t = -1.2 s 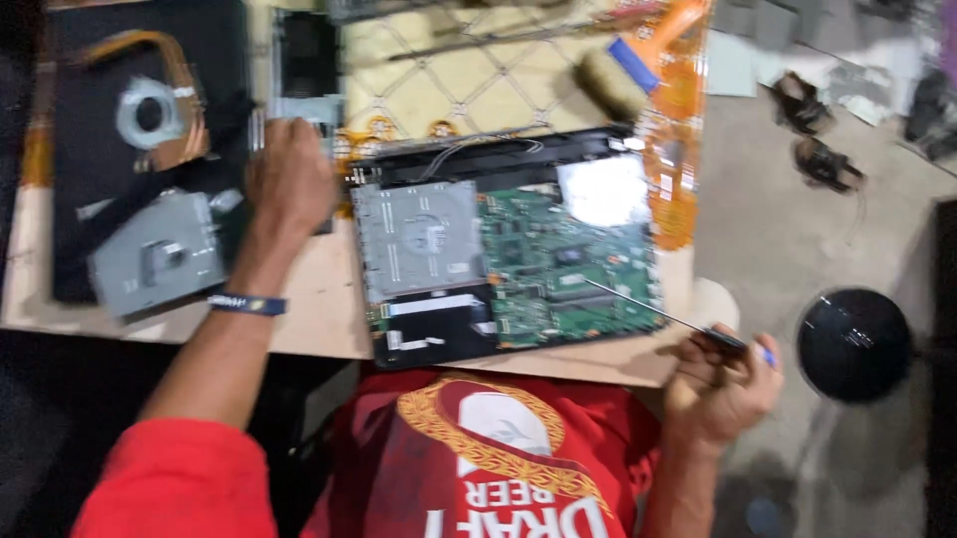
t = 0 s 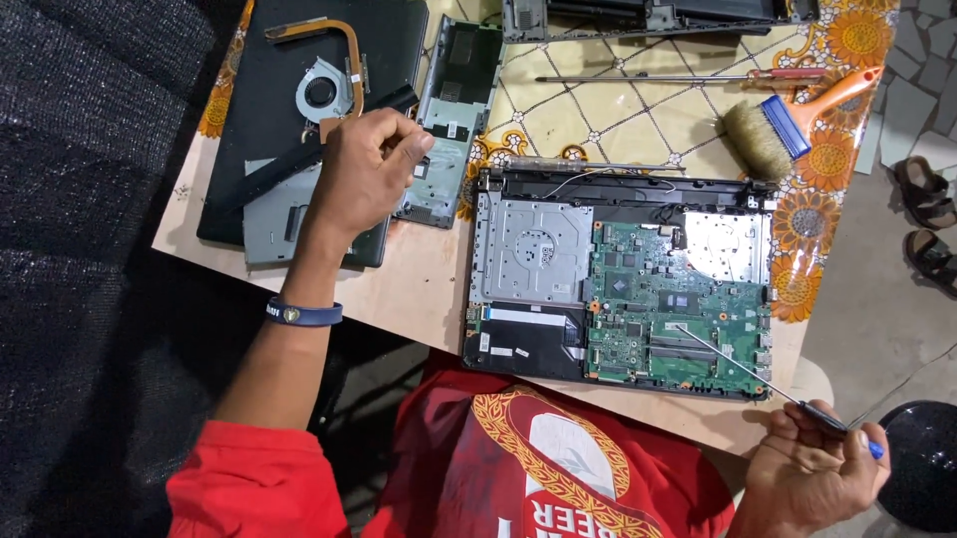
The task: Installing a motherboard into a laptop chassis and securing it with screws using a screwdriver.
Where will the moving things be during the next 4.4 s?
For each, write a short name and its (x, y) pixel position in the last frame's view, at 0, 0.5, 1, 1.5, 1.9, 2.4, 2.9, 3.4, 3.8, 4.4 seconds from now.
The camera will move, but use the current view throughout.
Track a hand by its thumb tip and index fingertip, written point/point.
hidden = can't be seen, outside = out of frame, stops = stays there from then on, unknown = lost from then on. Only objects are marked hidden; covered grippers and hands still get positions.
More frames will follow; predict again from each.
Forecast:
black screwdriver with blue cap: (792, 400) (792, 403) (784, 392) (783, 390) (781, 391) (787, 396) (816, 419) (913, 500) (949, 524) (947, 510)
left hand: (433, 141)/(421, 156) (421, 144)/(417, 157) (436, 149)/(435, 158) (419, 159)/(431, 159) (424, 172)/(425, 179) (510, 198)/(518, 208) (619, 279)/(633, 285) (729, 348)/(749, 357) (741, 366)/(761, 368) (732, 371)/(745, 368)
right hand: (862, 443)/(878, 428) (861, 443)/(880, 431) (853, 430)/(872, 422) (853, 430)/(871, 422) (852, 431)/(870, 426) (856, 435)/(877, 427) (895, 461)/(924, 459) outside outside outside

